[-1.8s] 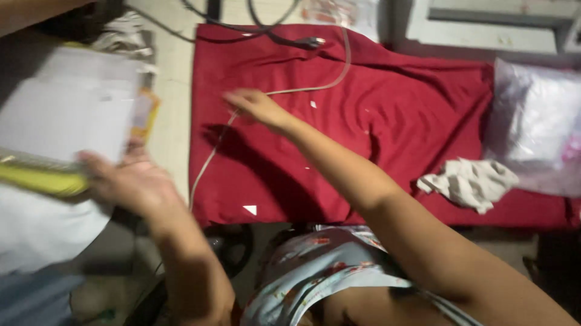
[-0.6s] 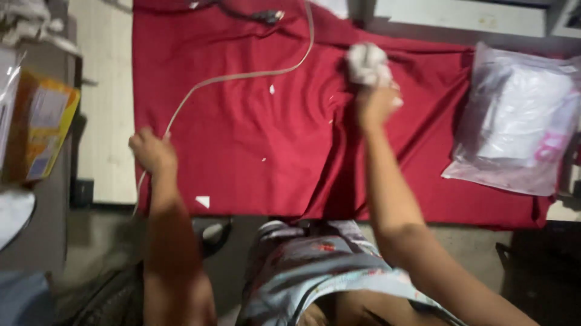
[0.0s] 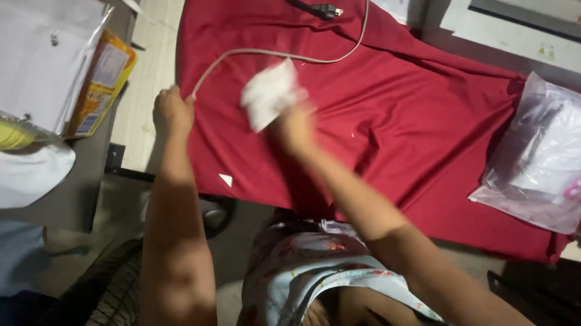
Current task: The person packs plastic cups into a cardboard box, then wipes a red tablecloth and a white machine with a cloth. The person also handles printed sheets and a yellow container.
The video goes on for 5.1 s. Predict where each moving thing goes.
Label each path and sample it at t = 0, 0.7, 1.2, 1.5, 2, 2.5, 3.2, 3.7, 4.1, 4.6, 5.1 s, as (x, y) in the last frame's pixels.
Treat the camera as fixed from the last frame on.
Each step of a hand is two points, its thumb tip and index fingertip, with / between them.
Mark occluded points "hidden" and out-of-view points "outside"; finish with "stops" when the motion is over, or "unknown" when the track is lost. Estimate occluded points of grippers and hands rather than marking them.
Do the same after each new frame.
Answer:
white wiping cloth: (271, 93) (204, 183) (226, 100) (266, 70) (267, 116) (228, 112) (258, 22) (259, 16) (261, 19) (247, 23) outside
thin beige cord: (263, 52) (263, 52) (263, 52) (263, 52) (263, 54) outside (218, 37) stops
left hand: (194, 98)/(179, 94) (191, 84)/(177, 71) (180, 96)/(169, 92) (185, 86)/(171, 67) (251, 55)/(251, 45) outside outside outside outside (208, 62)/(195, 49) (233, 97)/(227, 89)
right hand: (291, 117)/(288, 113) (227, 168)/(211, 157) (254, 125)/(250, 115) (304, 88)/(307, 76) (301, 111)/(293, 96) (262, 109)/(251, 100) (258, 66)/(261, 38) (260, 65)/(262, 37) (261, 67)/(263, 39) (263, 62)/(261, 37) outside

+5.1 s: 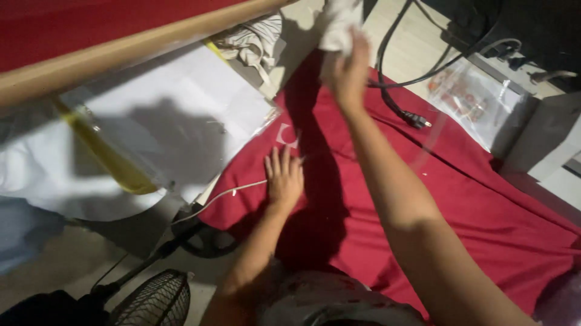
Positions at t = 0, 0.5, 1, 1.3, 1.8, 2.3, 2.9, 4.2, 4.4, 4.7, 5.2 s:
white wiping cloth: (340, 25) (325, 34) (313, 40) (321, 31) (285, 67) (302, 128) (312, 109) (231, 260) (283, 172) (232, 253) (223, 276)
left hand: (298, 165)/(294, 156) (302, 171)/(296, 156) (301, 174)/(298, 162) (303, 170)/(300, 158) (302, 167)/(296, 152) (299, 166)/(297, 154) (301, 169)/(299, 161) (257, 155)/(272, 149) (253, 154)/(259, 145) (232, 159)/(232, 149) (240, 138)/(239, 131)
right hand: (344, 59)/(353, 30) (273, 107)/(273, 97) (312, 57)/(311, 33) (299, 50)/(298, 35) (255, 111)/(251, 96) (332, 119)/(326, 103) (317, 120)/(321, 106) (243, 248)/(234, 234) (284, 182)/(281, 168) (251, 239)/(235, 226) (224, 263)/(215, 253)

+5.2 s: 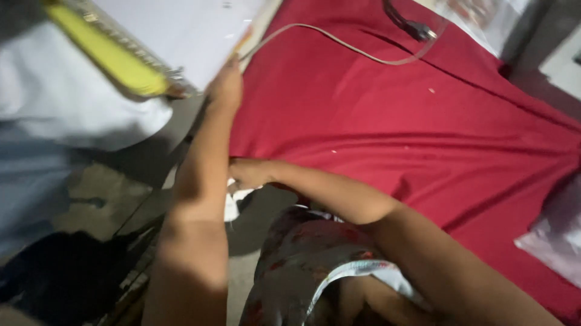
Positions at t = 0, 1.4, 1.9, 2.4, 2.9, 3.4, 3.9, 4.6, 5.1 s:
white wiping cloth: (234, 197) (331, 187) (339, 200) (318, 257) (391, 171) (383, 176) (329, 229) (476, 238) outside
clear plastic bag of white items with pink print: (556, 234) (556, 234) (556, 234) (556, 234) (556, 234) (556, 234) (556, 234) (556, 234) (580, 213)
left hand: (234, 63)/(232, 58) (348, 96)/(344, 69) (349, 117)/(339, 87) (388, 133)/(381, 98) (383, 128)/(378, 90) (334, 152)/(332, 123) (335, 144)/(333, 117) (442, 192)/(451, 167) (561, 216)/(535, 187)
right hand: (234, 185)/(224, 177) (355, 188)/(351, 175) (370, 202)/(368, 187) (349, 224)/(344, 219) (404, 195)/(400, 187) (393, 197)/(391, 193) (357, 234)/(350, 213) (487, 255)/(486, 253) outside

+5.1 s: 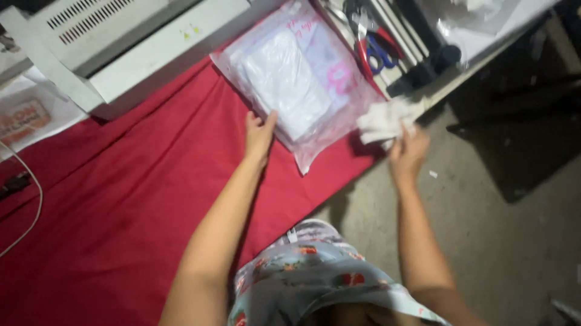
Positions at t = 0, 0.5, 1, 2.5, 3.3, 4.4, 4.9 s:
white wiping cloth: (388, 121) (344, 136) (341, 130) (189, 203) (249, 89) (398, 149) (292, 147)
clear plastic bag of white items with pink print: (295, 83) (309, 76) (182, 190) outside outside stops
left hand: (275, 115)/(251, 110) (300, 82)/(294, 84) (156, 217)/(170, 190) outside (153, 158)/(128, 141) (145, 156)/(120, 141) (187, 151)/(164, 138)
right hand: (400, 142)/(403, 123) (351, 154)/(348, 135) (348, 138)/(353, 128) (216, 210)/(199, 194) (262, 92)/(267, 95) (406, 160)/(409, 154) (311, 157)/(309, 143)

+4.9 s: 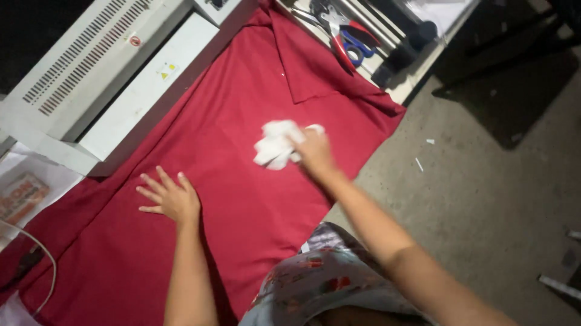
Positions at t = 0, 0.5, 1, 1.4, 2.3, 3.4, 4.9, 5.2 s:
white wiping cloth: (280, 145) (240, 106) (260, 45) (214, 113) (313, 87) (426, 139) (264, 91) (285, 64)
left hand: (180, 174)/(154, 166) (184, 176)/(158, 168) (187, 176)/(160, 167) (187, 176)/(161, 168) (187, 174)/(161, 166) (185, 175)/(159, 166) (192, 177)/(166, 169) (193, 177)/(167, 168)
right hand: (300, 150)/(295, 138) (260, 107)/(266, 116) (263, 50)/(266, 47) (228, 106)/(228, 101) (332, 103)/(323, 84) (439, 138)/(422, 135) (247, 89)/(243, 72) (282, 65)/(268, 45)

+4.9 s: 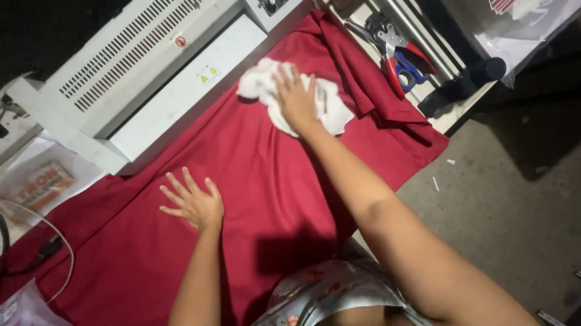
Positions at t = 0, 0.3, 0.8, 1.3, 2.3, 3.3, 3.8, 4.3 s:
white wiping cloth: (292, 98) (320, 73) (378, 123) (432, 186) (274, 114) (431, 153) (388, 131) (235, 33)
left hand: (207, 178)/(182, 167) (208, 179)/(183, 167) (205, 176)/(180, 164) (203, 177)/(178, 165) (204, 181)/(179, 170) (202, 178)/(176, 167) (167, 187)/(145, 181) (160, 199)/(131, 194)
right hand: (275, 94)/(273, 75) (316, 73)/(305, 51) (357, 128)/(359, 111) (460, 167)/(462, 159) (260, 132)/(253, 112) (440, 167)/(441, 162) (396, 110)/(401, 96) (248, 59)/(241, 35)

